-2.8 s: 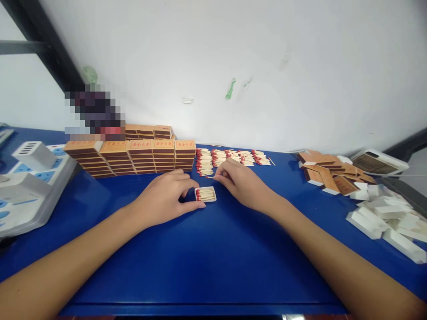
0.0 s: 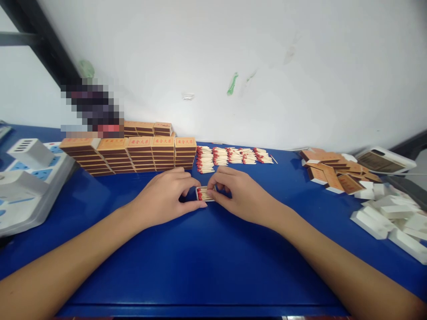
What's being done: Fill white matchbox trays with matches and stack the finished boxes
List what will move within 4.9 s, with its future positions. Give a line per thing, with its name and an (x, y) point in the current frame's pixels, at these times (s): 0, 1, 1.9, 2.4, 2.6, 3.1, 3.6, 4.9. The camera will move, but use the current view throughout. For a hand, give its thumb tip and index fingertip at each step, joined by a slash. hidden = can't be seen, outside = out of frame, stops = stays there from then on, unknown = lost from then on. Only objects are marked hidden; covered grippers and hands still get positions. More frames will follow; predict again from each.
white tray filled with matches: (206, 194) (205, 191) (206, 192) (205, 192) (205, 192) (206, 192) (218, 201) (222, 191)
left hand: (205, 204)/(197, 194) (204, 203)/(196, 192) (204, 203)/(198, 192) (204, 203)/(197, 193) (204, 203)/(197, 193) (205, 204)/(198, 193) (217, 208)/(211, 195) (220, 200)/(215, 188)
right hand: (212, 190)/(212, 193) (212, 189)/(213, 192) (215, 182)/(215, 184) (211, 189)/(213, 194) (212, 193)/(213, 196) (221, 173)/(224, 177) (248, 156)/(248, 161) (229, 188)/(228, 190)

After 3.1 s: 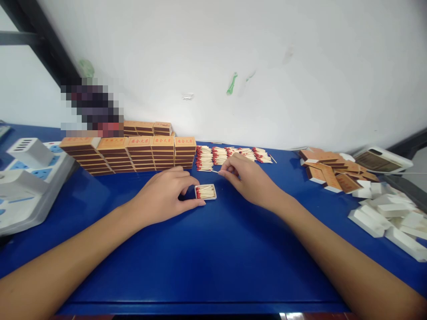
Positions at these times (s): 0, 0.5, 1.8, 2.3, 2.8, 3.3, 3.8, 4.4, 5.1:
white tray filled with matches: (206, 192) (217, 200) (221, 190) stops
left hand: (204, 203)/(197, 192) (216, 207)/(210, 194) (219, 200)/(214, 188) stops
right hand: (220, 173)/(223, 177) (247, 156)/(247, 160) (228, 188)/(227, 189) (227, 186)/(225, 189) (222, 190)/(226, 186) (223, 192)/(226, 187) (222, 195)/(225, 188) (316, 154)/(315, 156) (358, 172)/(369, 174)

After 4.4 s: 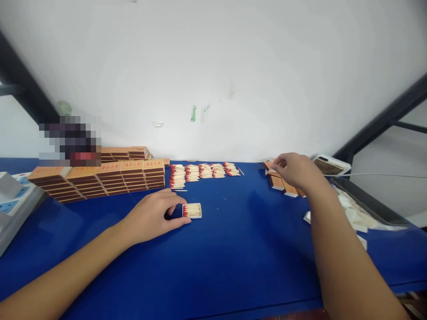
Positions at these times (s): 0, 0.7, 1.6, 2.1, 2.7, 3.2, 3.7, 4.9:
white tray filled with matches: (192, 211) (193, 209) (193, 208) (191, 206) (191, 204) (186, 198) (186, 190) (187, 191)
orange matchbox sleeve: (165, 162) (165, 162) hidden hidden hidden (178, 148) (204, 185) (204, 189)
left hand: (189, 218)/(188, 207) (189, 217)/(187, 206) (190, 216)/(188, 206) (188, 215)/(185, 205) (187, 212)/(183, 204) (184, 205)/(180, 198) (184, 199)/(179, 187) (185, 200)/(181, 185)
right hand: (273, 166)/(274, 169) (312, 179)/(319, 181) (171, 148)/(175, 153) (167, 161)/(174, 159) (163, 160)/(167, 160) (188, 149)/(191, 153) (210, 183)/(216, 189) (209, 188)/(216, 193)

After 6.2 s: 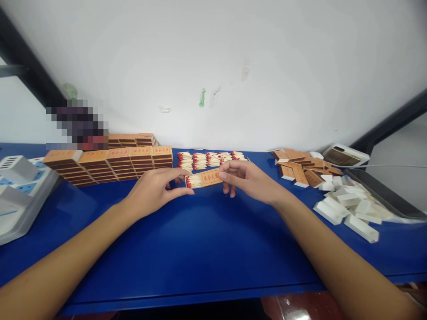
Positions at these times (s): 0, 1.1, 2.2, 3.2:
orange matchbox sleeve: (211, 178) (195, 201) (127, 130) (88, 147)
left hand: (195, 193)/(189, 176) (204, 223)/(198, 183) (125, 141)/(115, 128) (104, 139)/(95, 128)
right hand: (217, 177)/(221, 179) (195, 193)/(188, 203) (212, 175)/(210, 188) (212, 177)/(221, 191)

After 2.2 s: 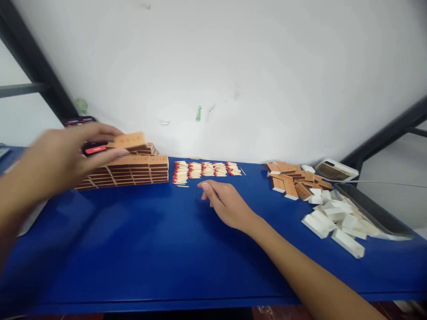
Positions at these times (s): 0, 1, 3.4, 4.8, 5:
orange matchbox sleeve: (129, 140) (94, 154) stops
orange matchbox: (147, 147) (147, 147) (168, 183) (164, 199) (164, 199)
orange matchbox: (145, 153) (145, 153) (171, 192) (165, 206) (165, 207)
white matchbox tray: (318, 225) (318, 225) (318, 225) (312, 218) (274, 201)
left hand: (126, 151)/(119, 138) (108, 148)/(101, 137) (168, 191)/(175, 178) (171, 207)/(176, 192) (172, 206)/(176, 194)
right hand: (204, 183)/(202, 196) (205, 184)/(214, 199) (218, 180)/(219, 185) (311, 214)/(318, 221) (276, 198)/(280, 203)

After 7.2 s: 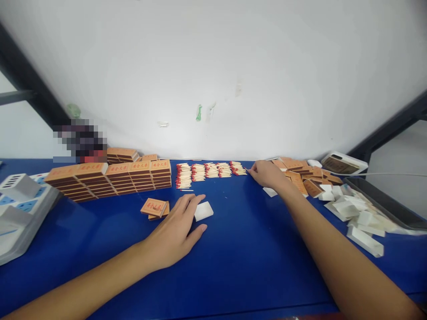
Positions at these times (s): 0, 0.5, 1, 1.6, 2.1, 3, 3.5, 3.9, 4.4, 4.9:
white matchbox tray: (204, 211) (202, 210) (205, 215) (208, 220) (208, 221) (203, 212) (205, 219) (200, 212) (199, 209) (202, 212)
red-tipped match: (248, 171) (201, 210) (203, 218) (204, 223) (204, 223) hidden hidden hidden hidden hidden
red-tipped match: (187, 190) (187, 190) (187, 190) (187, 190) (187, 190) (187, 190) (187, 190) (194, 191) (197, 206) (200, 210)
left hand: (203, 224)/(208, 199) (196, 216)/(198, 192) (197, 220)/(202, 195) (200, 226)/(207, 199) (200, 227)/(206, 200) (197, 220)/(197, 192) (199, 225)/(203, 201) (194, 220)/(197, 199) (190, 216)/(191, 190) (193, 219)/(196, 192)
right hand: (251, 170)/(253, 177) (209, 205)/(210, 210) (209, 179)/(211, 183) (200, 160)/(200, 161) (200, 160)/(201, 162) (209, 209)/(214, 213) (195, 190)/(195, 190) (198, 191)/(201, 194) (201, 202)/(203, 206) (204, 184)/(205, 186)

